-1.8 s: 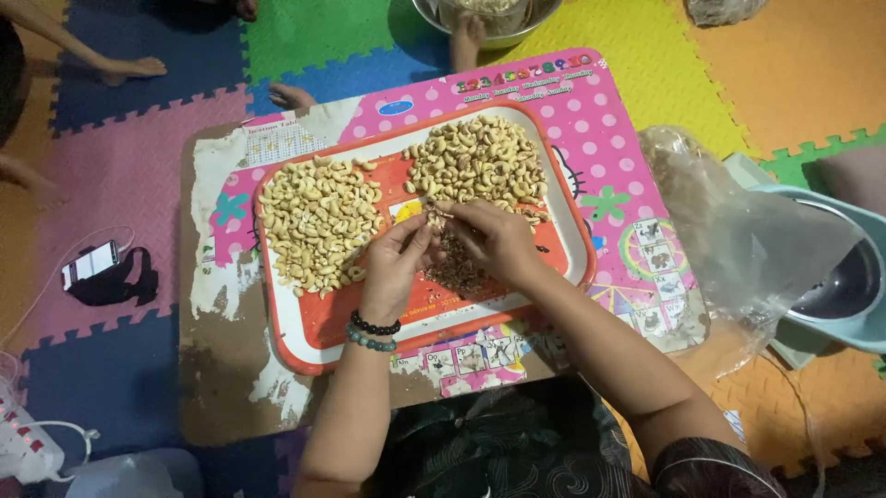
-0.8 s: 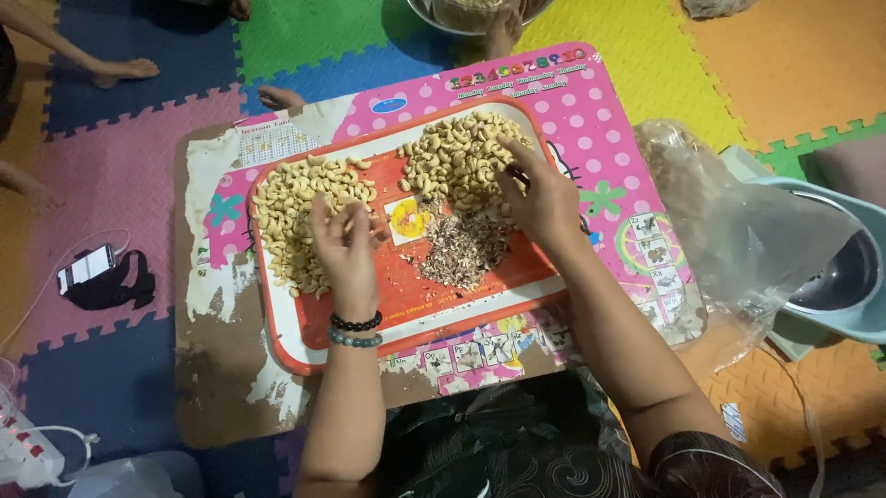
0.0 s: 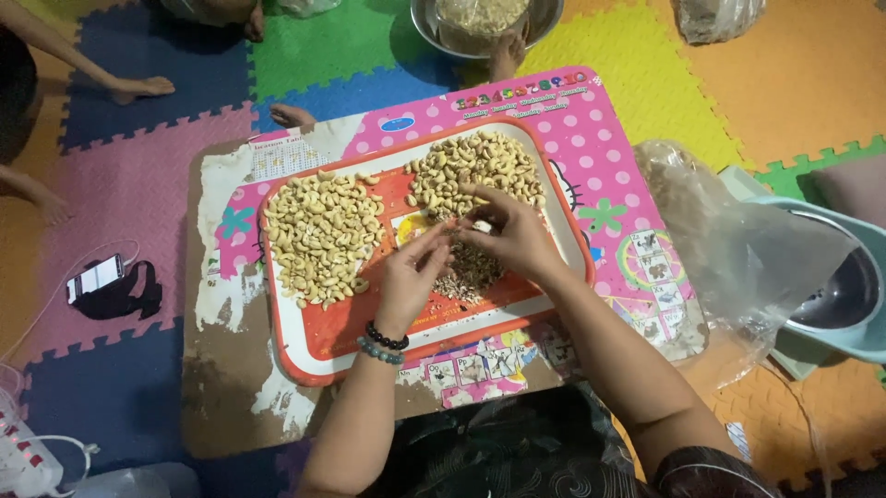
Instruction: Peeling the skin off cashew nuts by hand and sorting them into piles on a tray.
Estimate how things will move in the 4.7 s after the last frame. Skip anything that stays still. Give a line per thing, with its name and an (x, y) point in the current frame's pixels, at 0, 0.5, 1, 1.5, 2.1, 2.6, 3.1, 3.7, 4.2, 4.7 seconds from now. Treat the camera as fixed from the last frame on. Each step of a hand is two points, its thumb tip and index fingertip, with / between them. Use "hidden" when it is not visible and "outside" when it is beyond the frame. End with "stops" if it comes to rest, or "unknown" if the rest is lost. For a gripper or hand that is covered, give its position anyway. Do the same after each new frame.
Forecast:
cashew nut: (479, 225) (441, 228) (446, 233) (450, 238) (445, 235) (443, 236) (446, 241) (441, 236) (445, 236) (448, 239)
left hand: (444, 249)/(442, 223) (434, 240)/(426, 221) (446, 246)/(446, 239) (453, 251)/(450, 246) (441, 246)/(440, 232) (439, 244)/(438, 238) (442, 246)/(445, 242) (433, 238)/(436, 233) (441, 243)/(439, 231) (445, 245)/(443, 240)
right hand: (458, 242)/(460, 185) (453, 236)/(447, 213) (445, 240)/(448, 215) (451, 239)/(448, 204) (448, 241)/(450, 198) (446, 243)/(446, 201) (444, 250)/(446, 198) (452, 230)/(467, 169) (450, 240)/(460, 186) (449, 243)/(456, 193)

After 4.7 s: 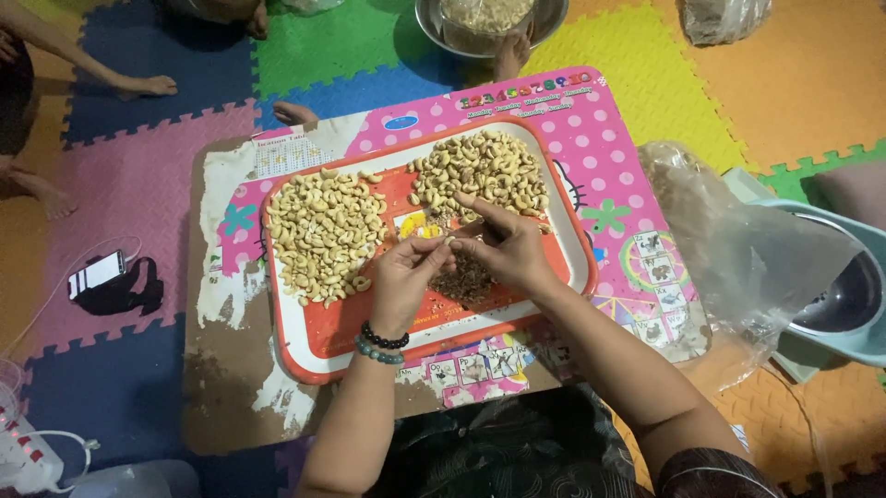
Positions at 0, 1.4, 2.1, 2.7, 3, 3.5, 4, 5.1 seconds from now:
right hand: (451, 245)/(459, 194) (455, 242)/(467, 188) (456, 245)/(470, 184) (450, 252)/(464, 186) (454, 250)/(463, 191) (455, 245)/(465, 185) (457, 240)/(469, 183) (482, 219)/(477, 200)

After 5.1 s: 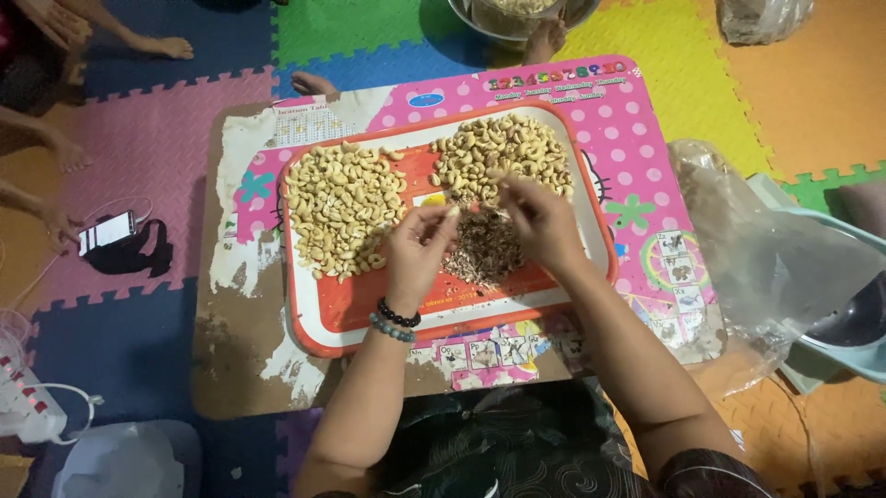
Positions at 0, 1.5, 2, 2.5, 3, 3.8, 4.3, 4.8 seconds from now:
right hand: (499, 200)/(496, 179) (471, 218)/(469, 194) (469, 229)/(464, 206) (473, 232)/(464, 209) (473, 225)/(470, 220) (471, 231)/(463, 218) (474, 237)/(474, 214) (469, 236)/(471, 211)

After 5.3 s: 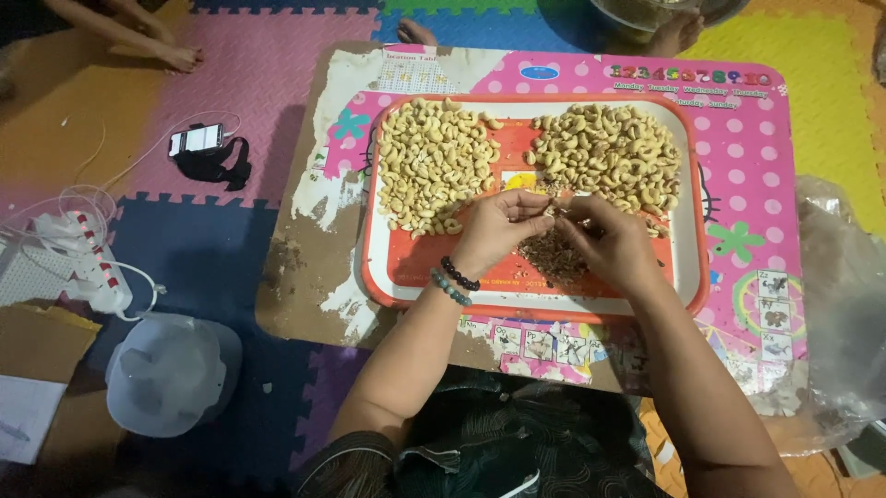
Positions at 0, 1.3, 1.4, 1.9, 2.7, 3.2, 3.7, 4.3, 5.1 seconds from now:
small dark-handled peeling knife: hidden hidden hidden hidden (655, 260) (691, 257) (723, 254) hidden hidden
left hand: (551, 221)/(548, 201) (551, 213)/(546, 190) (550, 213)/(545, 189) (548, 215)/(542, 197) (551, 217)/(541, 197) (550, 218)/(541, 192) (552, 220)/(552, 194) (559, 217)/(564, 191) (551, 217)/(544, 195)
right hand: (556, 223)/(563, 206) (564, 218)/(566, 194) (566, 219)/(565, 193) (563, 219)/(564, 200) (567, 218)/(563, 203) (635, 180)/(639, 161) (640, 202)/(649, 166) (576, 212)/(602, 163) (559, 220)/(561, 197)

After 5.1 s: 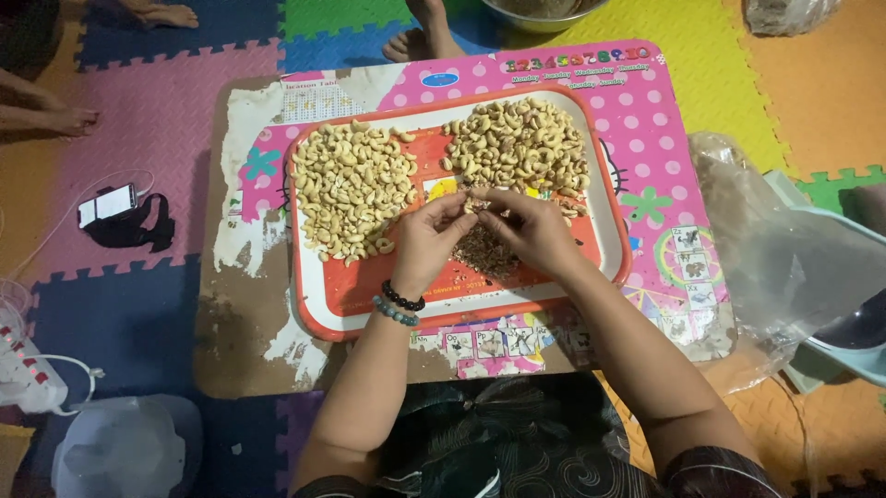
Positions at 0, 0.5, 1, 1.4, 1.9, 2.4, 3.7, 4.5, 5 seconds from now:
small dark-handled peeling knife: hidden (568, 237) (567, 239) (569, 238) (571, 236) (569, 238) (615, 214) (598, 201) (600, 206)
left hand: (475, 217)/(465, 196) (476, 218)/(464, 202) (476, 207)/(474, 195) (470, 214)/(462, 193) (476, 215)/(465, 204) (471, 214)/(465, 205) (469, 212)/(460, 199) (453, 202)/(448, 181) (461, 209)/(459, 194)
right hand: (480, 219)/(478, 196) (483, 214)/(476, 208) (488, 196)/(481, 197) (482, 211)/(485, 194) (488, 208)/(479, 200) (486, 210)/(480, 205) (527, 159)/(539, 125) (516, 161)/(522, 117) (516, 173)/(516, 120)

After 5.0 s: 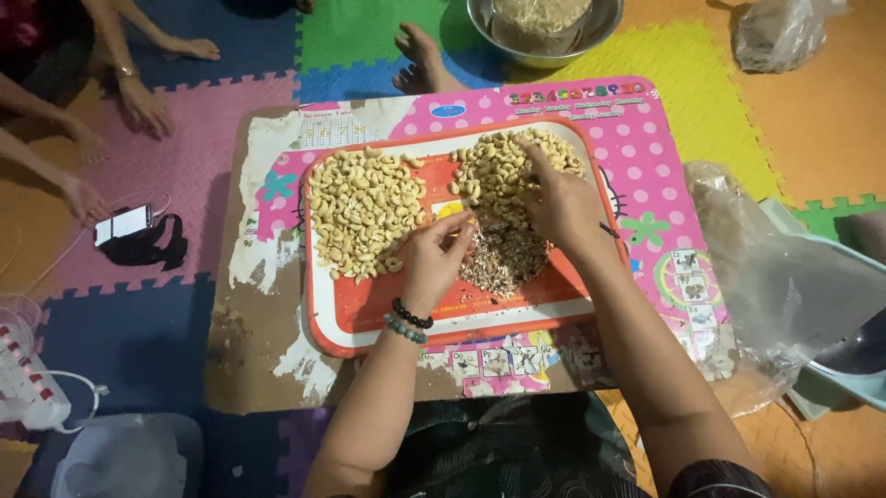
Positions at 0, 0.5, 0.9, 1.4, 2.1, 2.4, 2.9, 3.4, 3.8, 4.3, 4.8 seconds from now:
small dark-handled peeling knife: (605, 228) (597, 237) hidden hidden hidden (564, 261) (564, 258) (564, 254) (562, 255) (559, 257) hidden
left hand: (471, 229)/(468, 214) (468, 231)/(467, 216) (470, 228)/(471, 217) (460, 221)/(454, 202) (456, 216)/(454, 207) (459, 216)/(457, 207) (463, 216)/(456, 203) (466, 220)/(459, 208) stops
right hand: (524, 195)/(525, 146) (510, 207)/(513, 149) (477, 239)/(479, 175) (482, 218)/(476, 201) (477, 226)/(472, 208) (478, 230)/(473, 216) (479, 224)/(471, 211) (484, 224)/(475, 218) (477, 225)/(471, 208) stops

